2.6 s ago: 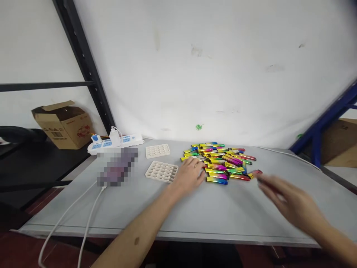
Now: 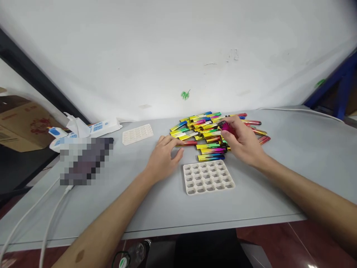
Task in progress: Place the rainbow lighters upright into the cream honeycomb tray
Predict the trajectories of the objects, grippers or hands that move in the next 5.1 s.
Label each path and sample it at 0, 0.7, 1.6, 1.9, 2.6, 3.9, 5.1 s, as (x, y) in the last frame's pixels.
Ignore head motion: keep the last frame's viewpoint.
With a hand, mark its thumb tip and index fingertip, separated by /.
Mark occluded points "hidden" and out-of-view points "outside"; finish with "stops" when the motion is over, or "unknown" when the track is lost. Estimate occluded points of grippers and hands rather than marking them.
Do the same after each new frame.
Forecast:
magenta and gold lighter: (225, 129) (224, 137) (232, 135) (232, 135) (222, 130) (187, 160) (187, 160)
red and gold lighter: (187, 143) (184, 148) (184, 148) (184, 149) (184, 149) (187, 149) (208, 137)
left hand: (181, 149)/(184, 145) (178, 151)/(179, 150) (178, 152)/(182, 148) (178, 152)/(181, 148) (175, 151)/(181, 149) (182, 152)/(187, 150) (180, 145)/(184, 141)
right hand: (222, 131)/(220, 129) (223, 127)/(227, 143) (231, 122)/(235, 145) (230, 126)/(234, 145) (224, 122)/(222, 136) (195, 147)/(189, 142) (202, 140)/(206, 135)

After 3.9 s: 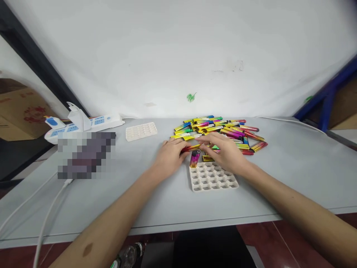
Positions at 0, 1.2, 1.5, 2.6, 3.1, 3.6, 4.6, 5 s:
red and gold lighter: (191, 148) (214, 138) (220, 137) (230, 134) (230, 135) (213, 149) (204, 157) (203, 157)
silver and gold lighter: hidden hidden (188, 138) (180, 148) (178, 143) (175, 140) (179, 138) (185, 144)
left hand: (186, 151)/(191, 150) (186, 144)/(190, 140) (181, 151)/(188, 138) (179, 152)/(183, 146) (180, 146)/(178, 142) (179, 139)/(179, 134) (180, 141)/(183, 129) (187, 149)/(187, 150)
right hand: (201, 147)/(195, 142) (208, 140)/(212, 136) (219, 125)/(220, 145) (227, 122)/(234, 140) (228, 121)/(231, 143) (207, 144)/(214, 149) (200, 163)/(200, 155) (205, 144)/(202, 141)

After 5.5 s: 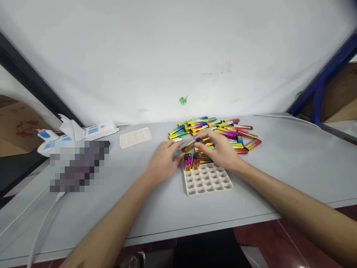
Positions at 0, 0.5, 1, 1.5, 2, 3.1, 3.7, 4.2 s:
silver and gold lighter: (191, 146) (216, 136) (222, 135) (225, 133) (209, 142) (205, 158) stops
silver and gold lighter: hidden (175, 140) (172, 149) (178, 144) (181, 133) (199, 134) (222, 128) (220, 136)
left hand: (179, 154)/(185, 143) (176, 151)/(180, 142) (174, 151)/(174, 150) (179, 146)/(179, 144) (181, 134)/(183, 129) (194, 137)/(197, 132) (184, 137)/(182, 131) (180, 139)/(177, 139)
right hand: (195, 144)/(195, 141) (213, 122)/(209, 132) (218, 124)/(221, 142) (222, 124)/(224, 140) (204, 138)/(208, 143) (208, 135)/(202, 135) (221, 122)/(224, 124) (219, 125)/(223, 144)

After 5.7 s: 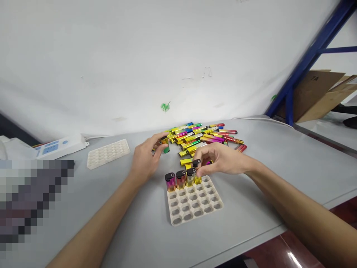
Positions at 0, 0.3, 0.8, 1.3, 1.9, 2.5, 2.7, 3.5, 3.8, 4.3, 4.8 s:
green and gold lighter: (165, 145) (170, 148) (179, 151) (200, 141) (206, 142) (217, 140) (216, 140) (207, 151) (206, 168) (210, 171) (211, 171)
blue and gold lighter: (160, 140) (160, 140) (160, 140) (159, 142) (162, 148) (166, 150) (166, 149) (165, 148) (162, 146) (165, 148) (166, 149)
left hand: (165, 144)/(168, 134) (171, 145)/(170, 137) (178, 153)/(181, 143) (164, 150)/(162, 146) (163, 150)/(161, 149) (166, 152)/(170, 146) (166, 151)/(170, 146) (170, 147)/(167, 152) (165, 148)/(164, 143) (166, 151)/(167, 146) (167, 152)/(170, 147)
right hand: (197, 177)/(200, 169) (203, 182)/(199, 170) (187, 156)/(183, 150) (197, 145)/(201, 142) (203, 130)/(205, 143) (216, 124)/(218, 145) (217, 123)/(215, 147) (201, 144)/(209, 150) (202, 165)/(205, 159) (210, 175)/(212, 163) (211, 178)/(212, 164)

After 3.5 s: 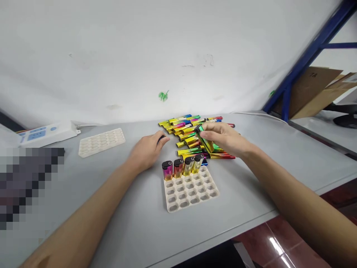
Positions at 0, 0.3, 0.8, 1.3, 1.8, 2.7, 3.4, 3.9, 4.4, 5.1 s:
green and gold lighter: (204, 141) (203, 158) (206, 161) stops
blue and gold lighter: (161, 138) (158, 136) (161, 138) (162, 139) (166, 136) (211, 129) (207, 125) (213, 129) (212, 132) (215, 120)
blue and gold lighter: hidden hidden hidden hidden hidden (175, 144) (174, 147) (163, 138) (161, 134) (164, 140)
left hand: (166, 137)/(164, 143) (161, 139)/(160, 134) (163, 142)/(163, 136) (163, 143)/(166, 138) (168, 138)/(169, 132) (165, 147)/(181, 147) (174, 147)/(174, 147) (163, 143)/(163, 138) (161, 141)/(164, 133) (172, 137)/(169, 144)
right hand: (199, 133)/(206, 140) (199, 154)/(202, 149) (206, 164)/(209, 152) (207, 167)/(209, 154) (201, 130)/(203, 139) (211, 109)/(211, 119) (206, 112)/(201, 125) (209, 119)/(214, 136) (208, 121)/(211, 137) (220, 109)/(217, 115)

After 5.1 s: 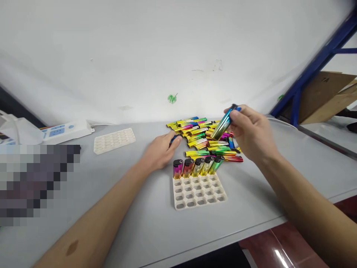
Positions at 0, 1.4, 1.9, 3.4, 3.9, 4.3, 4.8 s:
blue and gold lighter: (224, 122) (179, 174) stops
blue and gold lighter: (173, 140) (176, 139) (186, 143) (224, 130) (223, 128) (223, 121) (190, 176)
gold metallic lighter: hidden hidden hidden (180, 145) (175, 139) (176, 140) (177, 137)
left hand: (180, 138)/(177, 144) (176, 144)/(182, 136) (188, 147)/(188, 141) (181, 147)/(182, 144) (176, 142)/(178, 137) (183, 138)/(183, 141) (179, 136)/(182, 139)
right hand: (230, 112)/(227, 118) (192, 194)/(184, 176) (197, 144)/(195, 137) (223, 116)/(222, 137) (227, 114)/(217, 132) (226, 116)/(226, 118) (190, 182)/(193, 171)

